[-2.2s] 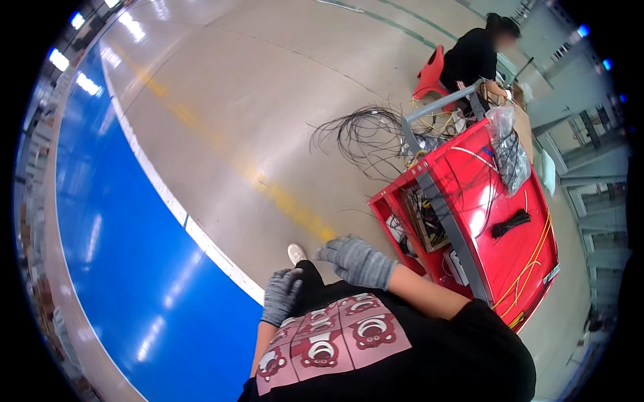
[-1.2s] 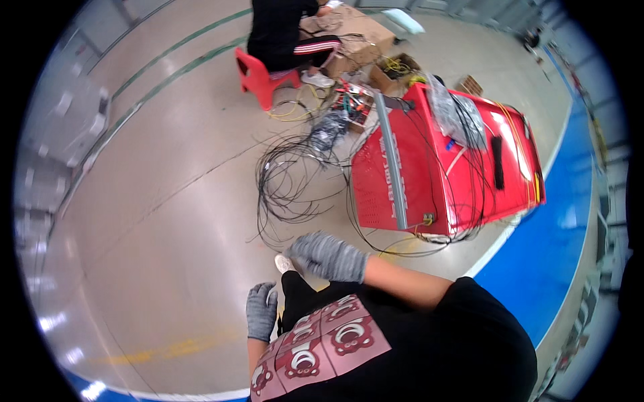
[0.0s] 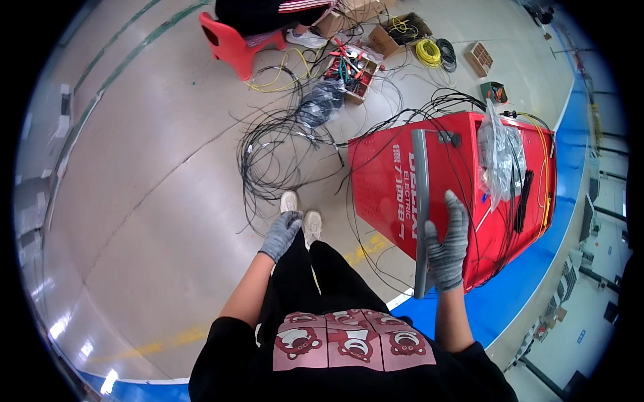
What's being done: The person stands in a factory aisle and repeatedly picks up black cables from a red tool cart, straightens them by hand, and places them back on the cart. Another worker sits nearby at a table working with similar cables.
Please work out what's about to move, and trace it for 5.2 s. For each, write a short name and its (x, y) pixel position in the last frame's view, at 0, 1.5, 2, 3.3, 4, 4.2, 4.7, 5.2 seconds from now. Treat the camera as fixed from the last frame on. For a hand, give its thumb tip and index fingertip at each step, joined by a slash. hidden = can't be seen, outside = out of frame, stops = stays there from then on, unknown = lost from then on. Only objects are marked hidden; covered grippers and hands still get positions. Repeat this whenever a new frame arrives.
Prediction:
bunch of black cables with white sleeves: hidden (362, 155) (334, 72) (575, 165) outside (292, 380) (211, 368) (217, 379)
left hand: (299, 222)/(301, 215) (353, 161)/(352, 155) (319, 85)/(319, 85) (556, 210)/(557, 105) outside (339, 384)/(349, 383) (166, 378)/(160, 356) (195, 393)/(208, 382)
right hand: (433, 223)/(451, 197) (424, 240)/(426, 247) (414, 236)/(432, 219) (519, 207)/(523, 203) outside (302, 399)/(276, 381) (217, 358)/(208, 349) (231, 378)/(223, 366)

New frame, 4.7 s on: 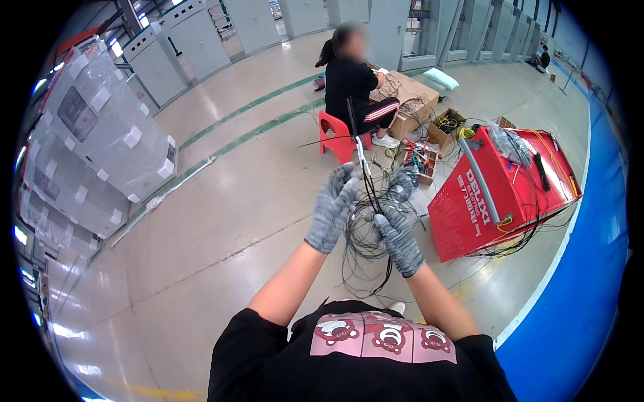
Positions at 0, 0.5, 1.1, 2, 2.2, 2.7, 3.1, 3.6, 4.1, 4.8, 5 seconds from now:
bunch of black cables with white sleeves: (377, 209) (377, 225) (406, 249) (412, 236) (414, 228) (419, 219) (416, 229) (426, 207) (416, 220) (384, 236) (384, 244)
left hand: (355, 181)/(357, 170) (376, 189)/(385, 188) (423, 222)/(430, 213) (422, 227)/(432, 217) (423, 228)/(433, 227) (419, 224)/(429, 225) (405, 237)/(410, 242) (415, 217)/(424, 228) (401, 227)/(406, 223) (374, 237)/(375, 228) (379, 244)/(377, 234)
right hand: (378, 217)/(368, 219) (384, 235)/(378, 230) (437, 199)/(432, 199) (448, 206)/(445, 213) (447, 205)/(443, 208) (432, 213)/(429, 211) (451, 205)/(447, 204) (452, 189)/(447, 189) (498, 229)/(498, 228) (419, 251)/(423, 251) (423, 254)/(425, 252)

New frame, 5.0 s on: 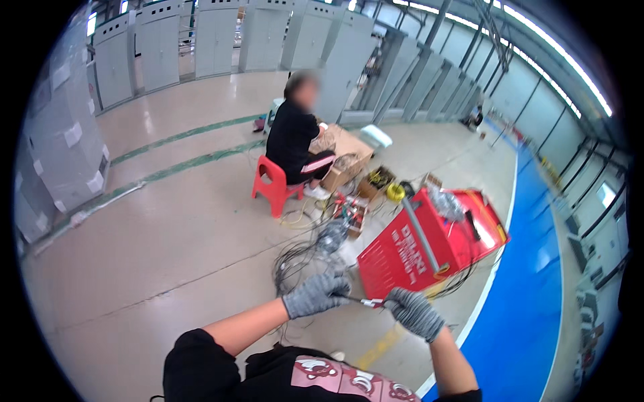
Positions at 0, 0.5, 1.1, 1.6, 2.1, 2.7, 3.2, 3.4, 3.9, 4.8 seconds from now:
bunch of black cables with white sleeves: (351, 298) (340, 298) (367, 262) (330, 285) (329, 296) (288, 295) (288, 290) (281, 278) (272, 279) (281, 285)
left hand: (345, 299)/(343, 290) (322, 297)/(325, 292) (209, 292)/(206, 280) (332, 288)/(337, 294) (316, 282)/(316, 284) (263, 267)/(264, 267) (272, 261)/(275, 265) (264, 249)/(264, 250) (250, 246)/(250, 249) (233, 234)/(234, 235)
right hand: (389, 305)/(390, 303) (418, 298)/(419, 292) (425, 283)/(421, 286) (363, 312)/(361, 314) (372, 325)/(369, 328) (349, 338)/(348, 336) (339, 341)/(339, 338) (339, 337)/(338, 334) (344, 335)/(344, 333) (365, 334)/(363, 333)

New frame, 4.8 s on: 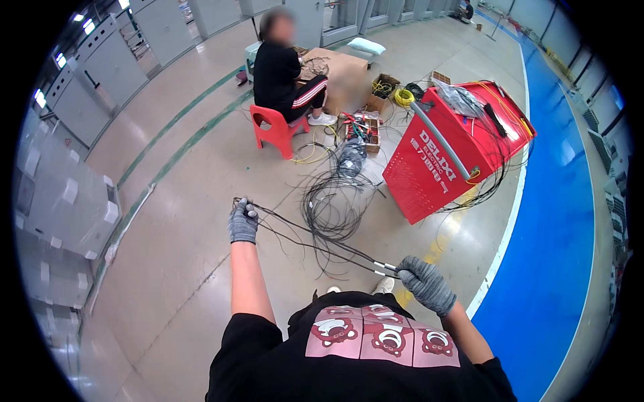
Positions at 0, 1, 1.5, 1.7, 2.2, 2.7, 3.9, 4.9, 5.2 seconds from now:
bunch of black cables with white sleeves: (302, 236) (299, 238) (351, 211) (374, 200) (372, 202) (390, 215) (422, 240) (420, 229) (421, 227)
left hand: (242, 198)/(243, 198) (195, 205)/(195, 207) (177, 244)/(182, 244) (235, 259)/(228, 257) (391, 235)/(399, 230) (397, 216)/(402, 217) (393, 189)/(397, 198) (429, 231)/(432, 232) (428, 226)/(430, 229)
right hand: (402, 273)/(401, 271) (474, 266)/(477, 270) (509, 225)/(508, 219) (449, 220)/(446, 222) (393, 241)/(391, 230) (407, 242)/(404, 237) (458, 294)/(457, 294) (436, 255)/(430, 243) (432, 258)/(431, 245)

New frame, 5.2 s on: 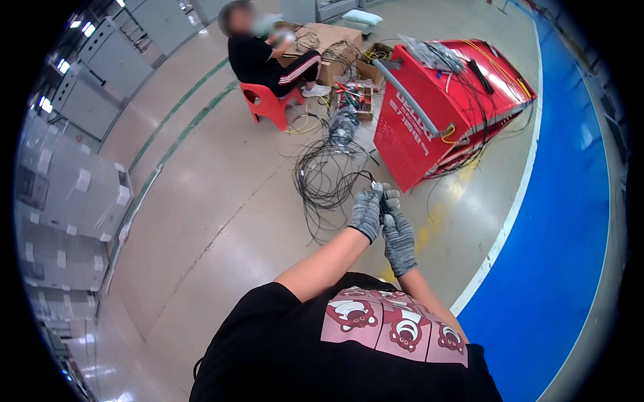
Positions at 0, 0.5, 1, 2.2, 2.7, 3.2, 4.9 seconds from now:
bunch of black cables with white sleeves: (373, 184) (384, 188) (381, 192) (366, 210) (367, 212) (394, 200) (343, 183)
left hand: (381, 183)/(385, 187) (391, 191)/(396, 191) (384, 197)/(386, 197) (356, 176)/(361, 180) (353, 168)/(359, 171) (398, 204)/(402, 205) (332, 165)/(332, 165)
right hand: (387, 218)/(388, 205) (391, 220)/(383, 223) (392, 213)/(382, 221) (374, 235)/(371, 241) (387, 266)/(386, 269) (395, 220)/(387, 222) (375, 228)/(371, 235)

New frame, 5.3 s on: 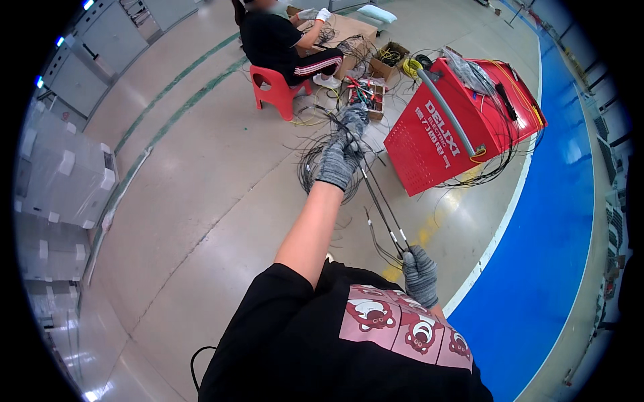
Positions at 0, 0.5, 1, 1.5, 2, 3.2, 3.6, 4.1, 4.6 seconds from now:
bunch of black cables with white sleeves: (372, 186) (355, 193) (384, 197) (388, 203) (377, 206) (439, 208) (467, 219) (473, 231) (512, 249)
left hand: (348, 133)/(351, 134) (276, 107)/(276, 107) (256, 208)/(256, 208) (398, 218)/(412, 222) (367, 178)/(376, 182) (443, 220)/(444, 215) (454, 231)/(455, 228) (475, 234)/(474, 236) (507, 260)/(503, 257)
right hand: (406, 255)/(404, 256) (431, 262)/(424, 266) (422, 235)/(415, 241) (402, 228)/(398, 221) (404, 250)/(399, 255) (442, 232)/(433, 233) (470, 241)/(460, 243) (472, 260)/(466, 262) (510, 268)/(506, 266)

